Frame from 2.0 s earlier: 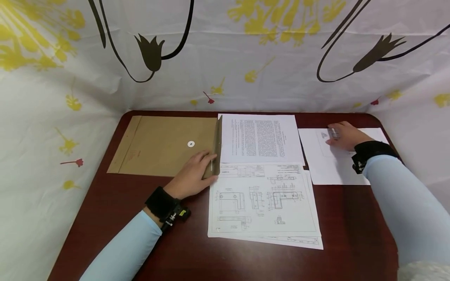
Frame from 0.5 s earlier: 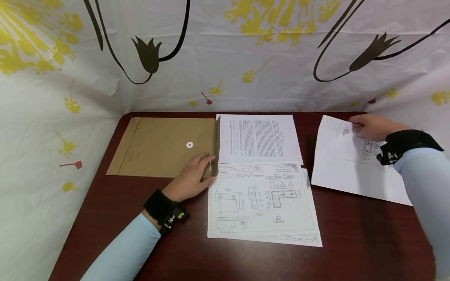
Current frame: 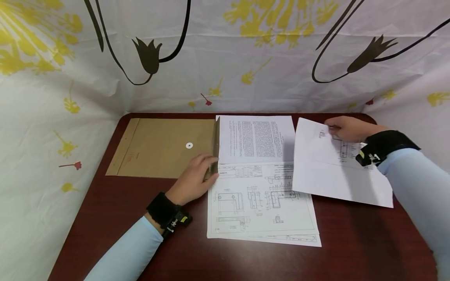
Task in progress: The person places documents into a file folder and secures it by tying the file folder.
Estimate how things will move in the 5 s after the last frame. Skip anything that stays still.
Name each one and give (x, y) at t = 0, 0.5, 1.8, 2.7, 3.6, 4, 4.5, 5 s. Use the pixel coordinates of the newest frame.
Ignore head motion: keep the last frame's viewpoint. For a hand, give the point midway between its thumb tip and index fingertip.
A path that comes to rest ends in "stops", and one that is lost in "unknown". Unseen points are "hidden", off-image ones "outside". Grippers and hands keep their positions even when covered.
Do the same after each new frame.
white sheet with a small technical drawing: (340, 162) (316, 164) (281, 171) (267, 177) (278, 144) (277, 142) (268, 147) (259, 160)
left hand: (220, 168) (247, 189) (238, 165) (225, 151) (244, 178) (239, 169) (231, 159) (222, 159)
right hand: (333, 131) (310, 135) (289, 143) (288, 165) (303, 147) (301, 154) (297, 157) (309, 148)

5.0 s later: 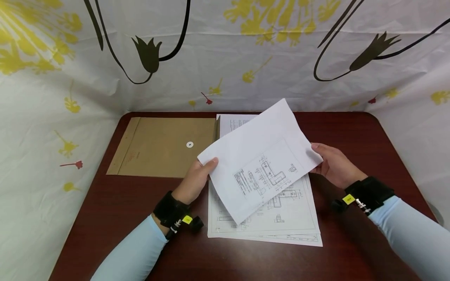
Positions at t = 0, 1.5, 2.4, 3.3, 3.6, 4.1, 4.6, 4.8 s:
white sheet with a small technical drawing: (260, 159) (264, 146) (259, 141) (256, 142) (252, 141) (243, 143) (241, 145) (238, 143)
left hand: (222, 158) (219, 165) (219, 166) (214, 170) stops
right hand: (311, 147) (304, 152) (298, 145) (293, 149) (290, 147) (278, 151) (284, 159) (281, 158)

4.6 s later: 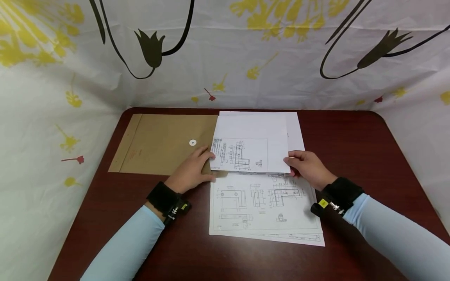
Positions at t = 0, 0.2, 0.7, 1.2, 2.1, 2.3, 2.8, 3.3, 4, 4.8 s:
white sheet with a small technical drawing: (245, 143) (241, 141) (226, 142) (216, 142) (218, 143) (218, 143) (223, 143) (222, 144) (221, 143) (217, 142)
right hand: (288, 158) (285, 157) (270, 156) (256, 156) (258, 159) (258, 159) (250, 158) (238, 157) (227, 156) (218, 154)

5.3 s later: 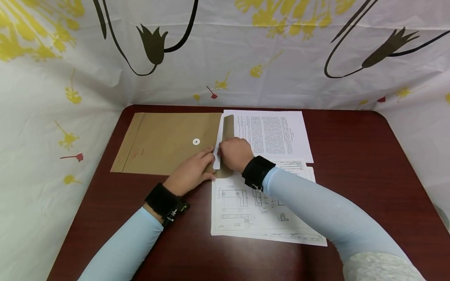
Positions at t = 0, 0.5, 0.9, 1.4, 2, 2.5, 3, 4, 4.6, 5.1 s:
stack of sheets with large technical drawings: (266, 198) (266, 198) (266, 198) (268, 201) (270, 206) (273, 209) (274, 203) (280, 158) (275, 146) (263, 151)
left hand: (216, 173) (215, 173) (217, 172) (221, 168) (224, 170) (225, 169) (225, 166) (236, 174) (235, 166) (219, 155)
right hand: (225, 152) (221, 153) (255, 163) (273, 181) (277, 182) (280, 187) (293, 180) (311, 153) (300, 158) (321, 153)

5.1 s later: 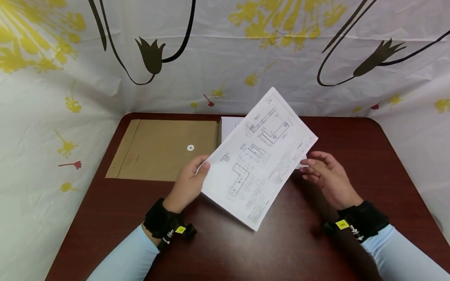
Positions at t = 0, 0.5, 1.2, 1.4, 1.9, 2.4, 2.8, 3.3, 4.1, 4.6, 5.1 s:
stack of sheets with large technical drawings: (258, 157) (261, 175) (262, 154) (258, 152) (259, 151) (262, 152) (262, 152) (258, 144) (257, 143) (251, 143) (235, 149)
left hand: (214, 161) (220, 165) (219, 165) (216, 162) (208, 157) (214, 176) (212, 178) stops
right hand: (314, 158) (308, 161) (307, 161) (305, 162) (304, 161) (304, 159) (304, 158) (299, 148) (298, 147) (290, 150) (269, 160)

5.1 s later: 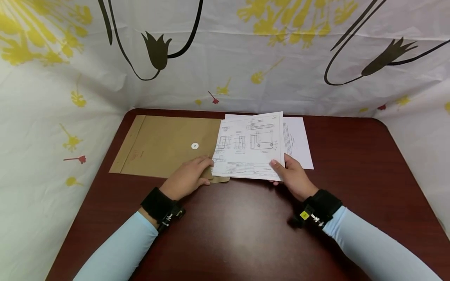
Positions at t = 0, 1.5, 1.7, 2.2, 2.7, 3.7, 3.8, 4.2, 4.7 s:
stack of sheets with large technical drawings: (239, 146) (224, 147) (224, 147) (227, 146) (221, 147) stops
right hand: (273, 158) (267, 164) (267, 164) (270, 163) (249, 163) (241, 163) (241, 165) (246, 164) (234, 164)

